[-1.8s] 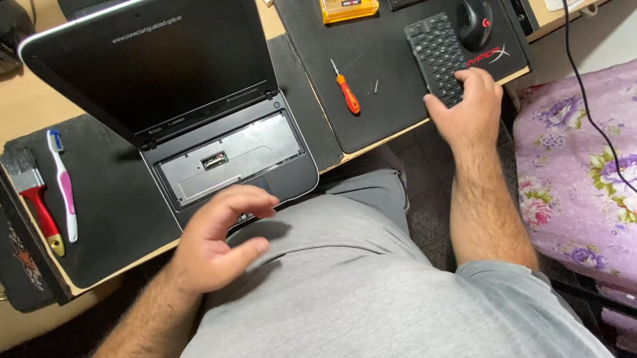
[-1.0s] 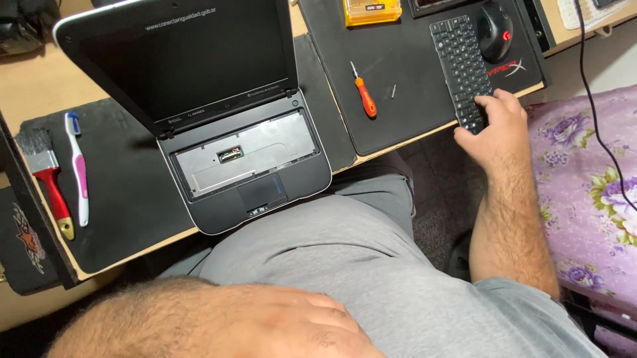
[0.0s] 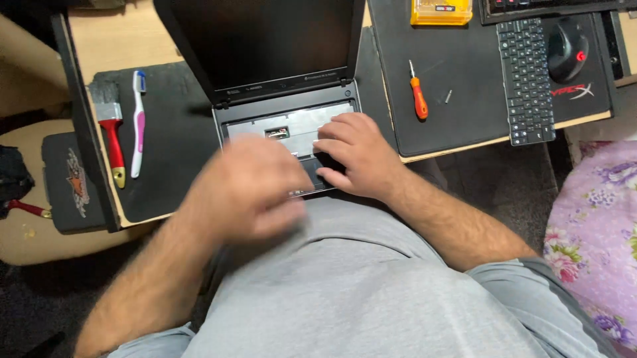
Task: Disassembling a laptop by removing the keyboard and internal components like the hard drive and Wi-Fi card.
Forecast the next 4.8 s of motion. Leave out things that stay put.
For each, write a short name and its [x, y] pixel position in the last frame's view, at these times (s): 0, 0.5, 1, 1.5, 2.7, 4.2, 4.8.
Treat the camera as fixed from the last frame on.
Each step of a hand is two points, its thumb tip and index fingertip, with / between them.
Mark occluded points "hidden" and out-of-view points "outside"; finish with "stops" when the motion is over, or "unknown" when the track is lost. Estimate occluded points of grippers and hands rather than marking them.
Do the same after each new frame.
silver metal cover plate: [294, 133] [293, 133] [294, 132] [297, 132] [296, 134] [273, 134] [377, 142]
left hand: [310, 205]/[308, 189] [272, 150]/[262, 138] [280, 154]/[265, 135] [293, 159]/[271, 132] [289, 159]/[270, 136] [275, 160]/[253, 145] [329, 191]/[332, 143]
right hand: [317, 171]/[317, 147] [316, 168]/[315, 148] [315, 168]/[315, 145] [316, 166]/[315, 143] [323, 160]/[360, 97] [323, 157]/[336, 110] [370, 183]/[384, 168]

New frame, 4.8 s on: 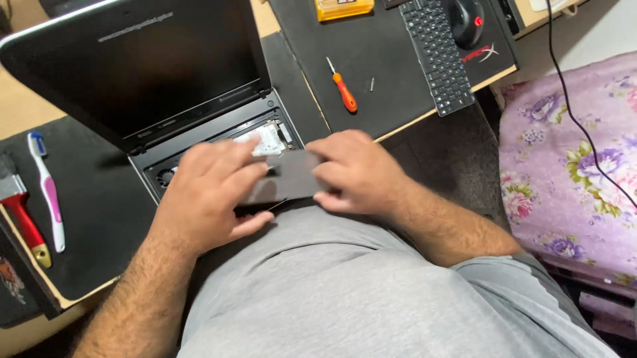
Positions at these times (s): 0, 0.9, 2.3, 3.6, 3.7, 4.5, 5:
silver metal cover plate: [279, 177] [438, 57] [421, 65] stops
small metal screwdriver bit: [372, 85] [372, 85] [369, 84] [417, 34] [411, 36] [376, 35] [376, 35]
left hand: [275, 213]/[262, 168] [192, 193]/[178, 183] [192, 191]/[178, 183] [190, 194]/[179, 184] [192, 194]/[179, 183] [185, 193]/[173, 183] [186, 194]/[173, 186]
right hand: [315, 193]/[323, 176] [438, 89]/[454, 89] [369, 92]/[373, 88] [425, 39]/[425, 31] [417, 40]/[420, 30] [340, 184]/[322, 173] [357, 355]/[337, 350]

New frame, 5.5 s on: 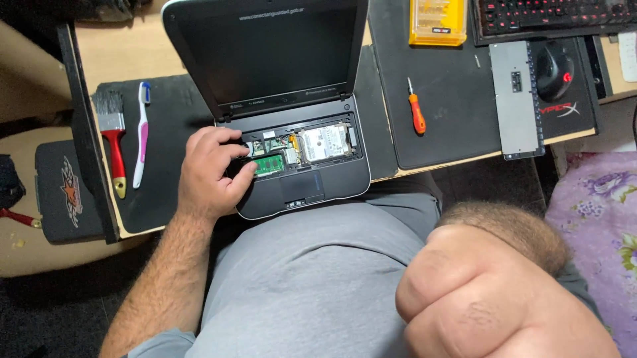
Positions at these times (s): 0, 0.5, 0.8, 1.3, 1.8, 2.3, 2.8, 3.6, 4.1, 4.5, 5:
orange screwdriver: [416, 110] [416, 110] [416, 110] [419, 102] [416, 110] [414, 109] [421, 104] [310, 148] [308, 149] stops
left hand: [254, 159]/[246, 151] [252, 162]/[246, 150] [254, 159]/[245, 150] [263, 163]/[256, 148] [299, 155]/[313, 139] [302, 149]/[297, 141] [273, 154]/[271, 133] [272, 155]/[267, 148] stops
right hand: [442, 341]/[418, 330] [427, 274]/[467, 316] [422, 173]/[436, 177] [414, 110]/[422, 90] [412, 114]/[416, 104] [412, 114]/[414, 104] [412, 105]/[439, 92] [302, 152]/[299, 138] [303, 153]/[298, 138] [302, 154]/[297, 139] [308, 152]/[302, 143]

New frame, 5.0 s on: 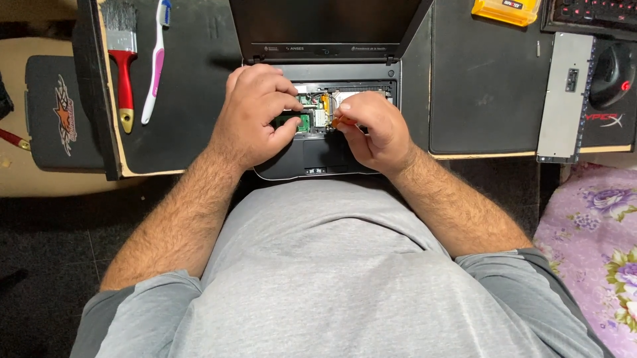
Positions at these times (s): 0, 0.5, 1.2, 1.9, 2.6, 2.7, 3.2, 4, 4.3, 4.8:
orange screwdriver: [341, 120] [341, 122] [340, 122] [338, 120] [329, 108] [329, 109] [332, 113] [336, 118] [335, 126] [343, 120]
left hand: [299, 121]/[298, 111] [299, 121]/[298, 110] [299, 121]/[297, 112] [299, 120]/[297, 111] [344, 143]/[353, 97] [347, 139]/[354, 100] [351, 127]/[337, 121] [308, 125]/[313, 112] [310, 126]/[316, 117] [314, 130]/[317, 128]
right hand: [344, 121]/[343, 110] [343, 122]/[341, 111] [342, 121]/[342, 110] [335, 117]/[335, 105] [335, 131]/[320, 118] [335, 129]/[321, 114] [327, 137]/[323, 126] [339, 121]/[330, 107] [336, 124]/[330, 116] [341, 117]/[340, 95]

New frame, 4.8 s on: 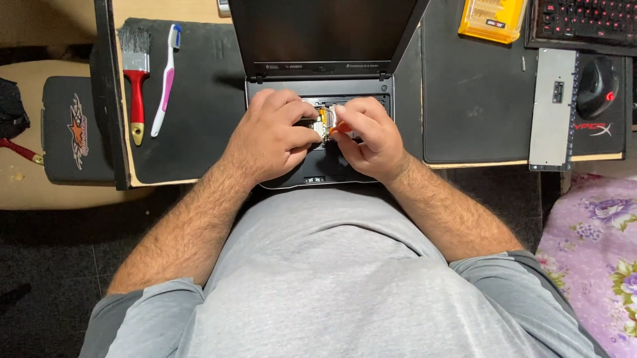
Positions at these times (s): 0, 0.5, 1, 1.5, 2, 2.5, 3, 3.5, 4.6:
orange screwdriver: [339, 129] [340, 129] [345, 128] [346, 127] [350, 126] [368, 127] hidden hidden hidden
left hand: [313, 140]/[316, 138] [312, 140]/[315, 139] [313, 141]/[315, 137] [313, 142]/[316, 137] [317, 141]/[317, 131] [325, 131]/[318, 129] [324, 144]/[316, 143] [322, 145]/[317, 143] [318, 138]/[315, 134]
right hand: [338, 127]/[336, 106] [340, 129]/[334, 107] [343, 129]/[341, 108] [343, 130]/[340, 107] [346, 128]/[348, 107] [365, 126]/[366, 115] [334, 121]/[334, 119] [325, 123]/[334, 122] [329, 139]/[326, 132]

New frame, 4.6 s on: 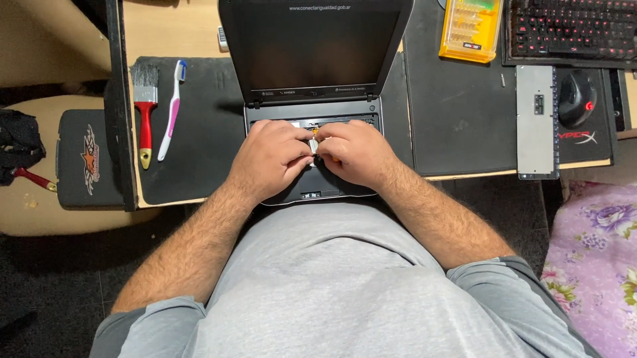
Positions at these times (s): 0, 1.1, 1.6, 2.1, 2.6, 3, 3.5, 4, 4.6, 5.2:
small Wi-Fi card: [314, 146] [338, 150] [327, 131] [328, 132] [328, 132] [328, 131] [327, 132] [327, 132] [327, 133] [330, 141]
left hand: [312, 155]/[309, 152] [336, 149]/[337, 143] [328, 138]/[319, 128] [327, 141]/[321, 131] [328, 142]/[323, 131] [328, 140]/[323, 130] [327, 140]/[321, 130] [328, 139]/[322, 129] [326, 142]/[321, 133] [328, 145]/[327, 138]
right hand: [324, 156]/[321, 150] [340, 146]/[337, 144] [340, 134]/[337, 132] [337, 136]/[334, 134] [337, 135]/[334, 132] [338, 136]/[333, 138] stops

